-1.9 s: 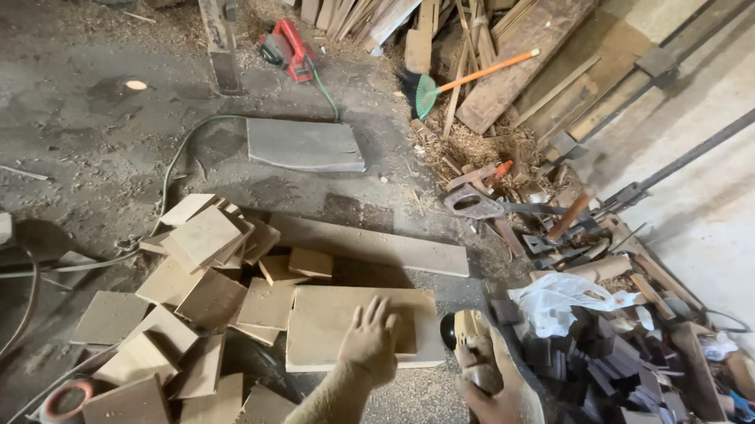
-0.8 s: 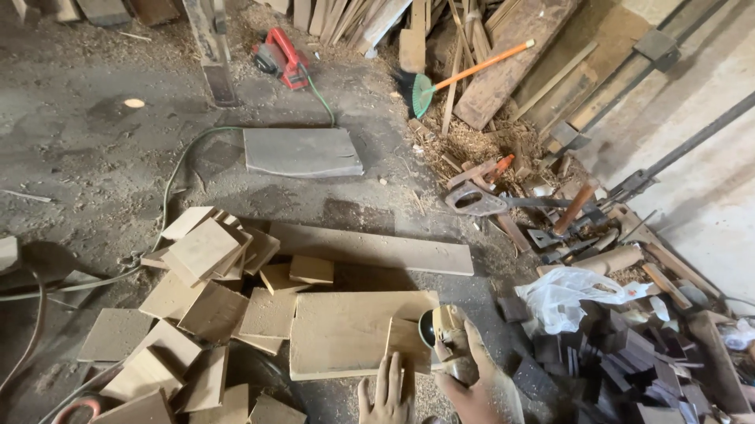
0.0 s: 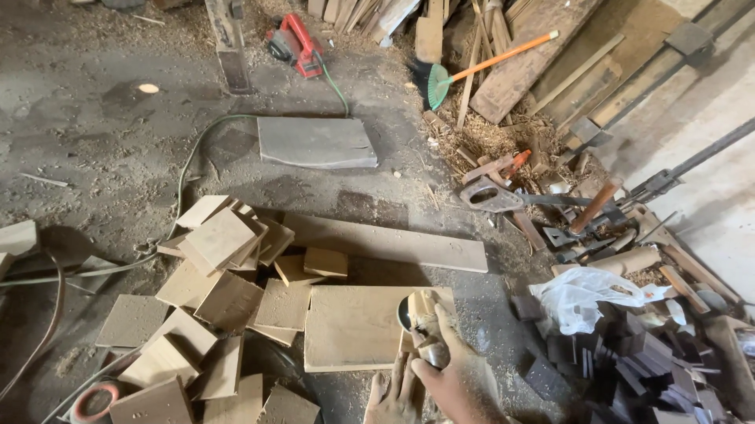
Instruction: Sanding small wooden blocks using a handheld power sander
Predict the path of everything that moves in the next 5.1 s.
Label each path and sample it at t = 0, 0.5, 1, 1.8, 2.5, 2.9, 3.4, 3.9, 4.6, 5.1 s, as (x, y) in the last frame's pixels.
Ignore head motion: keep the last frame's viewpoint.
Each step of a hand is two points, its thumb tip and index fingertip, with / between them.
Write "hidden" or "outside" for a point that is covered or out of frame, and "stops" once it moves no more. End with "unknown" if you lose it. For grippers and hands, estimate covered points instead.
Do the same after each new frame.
yellow handheld power sander: (426, 327) (438, 337) (471, 342) (509, 356) (452, 324) (419, 320) (437, 333) (444, 335) (444, 315) (485, 347)
small square wooden block: (413, 349) (416, 343) (420, 342) (425, 332) (416, 330) (412, 337) (413, 333) (413, 331) (415, 327) (424, 332)
left hand: (414, 392)/(421, 365) (416, 389)/(417, 364) (418, 400)/(419, 361) (423, 330)/(410, 293) (423, 403)/(417, 350) (423, 395)/(412, 354) (426, 401)/(412, 357) (423, 408)/(413, 361) (422, 408)/(412, 354) (408, 356)/(410, 321)
right hand: (421, 365)/(445, 306) (434, 372)/(460, 314) (464, 379)/(491, 320) (497, 398)/(522, 335) (450, 363)/(473, 304) (421, 362)/(433, 295) (434, 368)/(459, 308) (444, 375)/(465, 310) (442, 348)/(463, 289) (474, 388)/(506, 330)

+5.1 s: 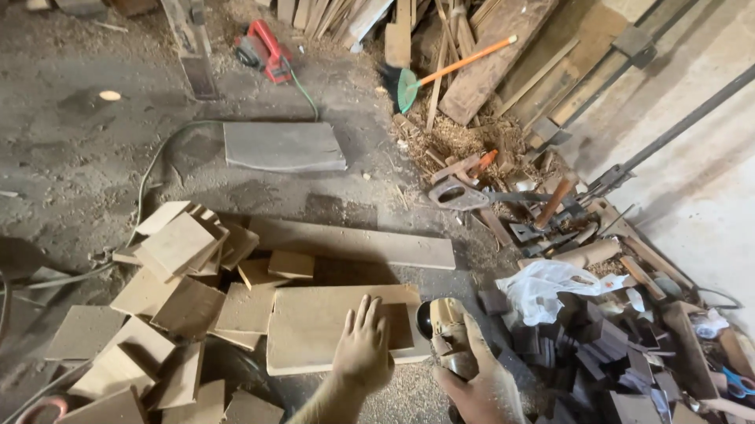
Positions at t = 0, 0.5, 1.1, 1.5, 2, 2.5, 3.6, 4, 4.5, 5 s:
yellow handheld power sander: (449, 336) (469, 341) (435, 334) (407, 327) (399, 319) (386, 319) (473, 332) (455, 336) (424, 338) (457, 334)
small square wooden block: (394, 326) (380, 325) (391, 337) (383, 334) (383, 333) (382, 341) hidden hidden hidden hidden
small square wooden block: (254, 410) (254, 410) (254, 410) (254, 410) (254, 410) (254, 410) (254, 410) outside (269, 421) (346, 363)
left hand: (378, 350)/(380, 316) (373, 354)/(371, 305) (411, 403)/(388, 349) (409, 402)/(388, 352) (405, 404)/(386, 355) (403, 408)/(386, 361) unknown
right hand: (439, 376)/(470, 318) (458, 378)/(481, 318) (427, 367)/(452, 315) (406, 363)/(426, 303) (401, 353)/(420, 294) (386, 355)/(402, 297) (462, 384)/(482, 307) (444, 390)/(467, 314) (415, 393)/(434, 323) (446, 389)/(479, 323)

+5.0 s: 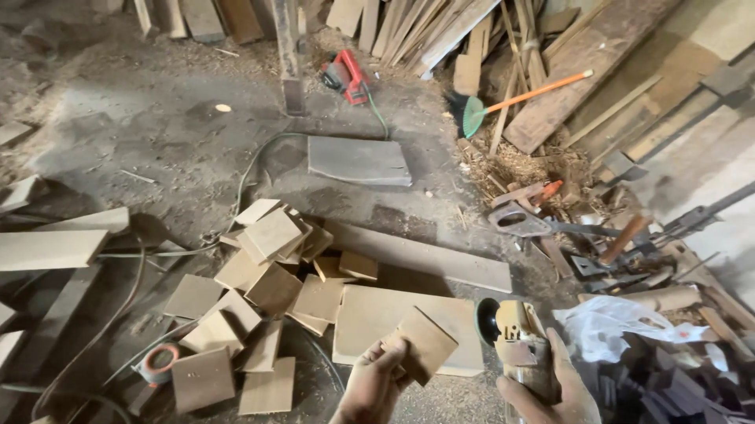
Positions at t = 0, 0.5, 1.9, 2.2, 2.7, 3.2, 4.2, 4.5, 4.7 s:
yellow handheld power sander: (521, 345) (547, 347) (500, 352) (506, 350) (523, 345) (503, 332) (483, 333) (482, 333) (468, 342)
small square wooden block: (203, 379) (203, 379) (217, 384) (321, 340) (450, 326) (449, 335) (442, 337) (442, 339) (430, 340)
left hand: (400, 345)/(411, 341) (410, 324)/(446, 320) outside (337, 342)/(334, 324) (444, 337)/(448, 328) (446, 348)/(446, 338) (445, 341)/(444, 339) (444, 343)/(444, 342) (440, 339)/(441, 347)
right hand: (506, 395)/(545, 338) (529, 394)/(573, 344) (494, 392)/(522, 333) (502, 391)/(529, 334) (510, 388)/(539, 331) (500, 376)/(518, 314) (488, 366)/(494, 314) (482, 382)/(493, 311) (469, 392)/(478, 323)

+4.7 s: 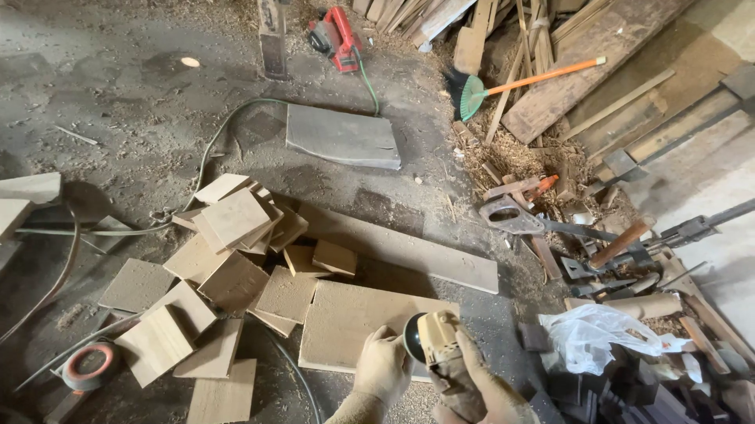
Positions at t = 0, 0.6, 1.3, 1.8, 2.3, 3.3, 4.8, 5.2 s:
yellow handheld power sander: (445, 356) (475, 346) (450, 354) (506, 342) (532, 358) (458, 355) (505, 361) (526, 355)
small square wooden block: (403, 347) (419, 343) (408, 347) (429, 342) (419, 329) (412, 348) (433, 346) (439, 334)
left hand: (414, 348)/(414, 356) (418, 353)/(419, 345) (418, 348)/(415, 358) (418, 353)/(416, 349) (410, 350)/(420, 329) (420, 351)/(413, 347) (425, 350)/(427, 348) (435, 331)/(425, 339)
right hand: (443, 411)/(458, 334) (467, 397)/(491, 323) (451, 408)/(463, 334) (498, 386)/(528, 318) (512, 410)/(545, 336) (454, 410)/(469, 335) (490, 413)/(525, 349) (508, 410)/(546, 339)

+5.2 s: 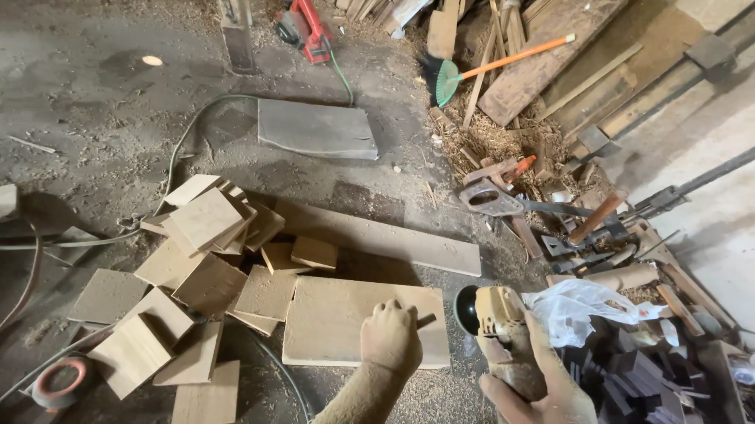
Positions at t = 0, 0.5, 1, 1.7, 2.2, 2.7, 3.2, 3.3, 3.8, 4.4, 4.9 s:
yellow handheld power sander: (504, 336) (491, 339) (472, 343) (445, 347) (489, 333) (447, 338) (509, 345) (510, 353) (486, 346) (445, 349) (474, 341)
small square wooden block: (421, 323) (426, 329) (414, 338) (406, 341) (425, 333) (405, 337) (420, 333) (420, 329) (418, 337) (399, 342) (414, 341)
left hand: (417, 319)/(408, 329) (415, 331)/(415, 330) (421, 345)/(422, 337) (415, 341)/(413, 348) (417, 346)/(416, 337) (413, 344)/(413, 343) (410, 348)/(409, 333) (403, 343)/(405, 331) (414, 350)/(415, 339) (408, 345)/(408, 350) (412, 351)/(414, 339)
right hand: (488, 391)/(521, 318) (478, 390)/(507, 324) (465, 398)/(484, 323) (447, 399)/(460, 326) (481, 381)/(504, 311) (448, 390)/(469, 314) (495, 391)/(526, 325) (493, 398)/(528, 332) (476, 396)/(504, 325) (457, 374)/(450, 331) (471, 390)/(487, 316)

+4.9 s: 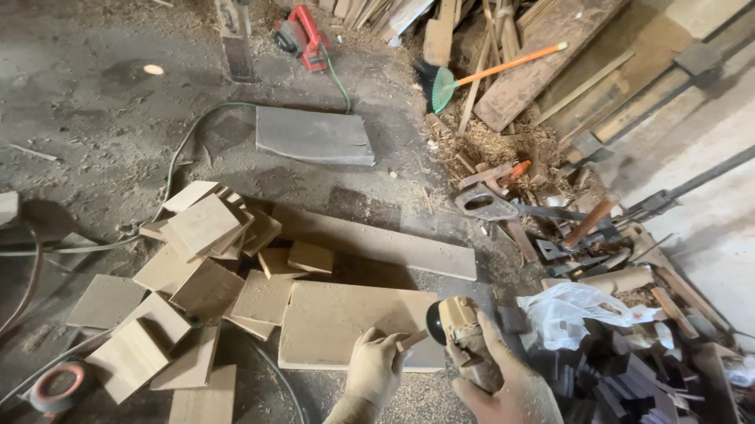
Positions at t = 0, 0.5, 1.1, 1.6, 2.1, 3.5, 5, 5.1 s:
yellow handheld power sander: (467, 340) (487, 347) (446, 349) (474, 344) (507, 357) (420, 327) (409, 328) (418, 315)
left hand: (408, 352)/(410, 340) (406, 352)/(408, 341) (407, 350)/(409, 347) (410, 348)/(412, 339) (395, 349)/(414, 327) (394, 384)/(401, 358) stops
right hand: (464, 388)/(480, 316) (472, 400)/(508, 320) (446, 402)/(460, 332) (471, 387)/(497, 310) (494, 403)/(526, 340) (417, 364)/(441, 302) (407, 365)/(425, 306) (415, 341)/(435, 295)

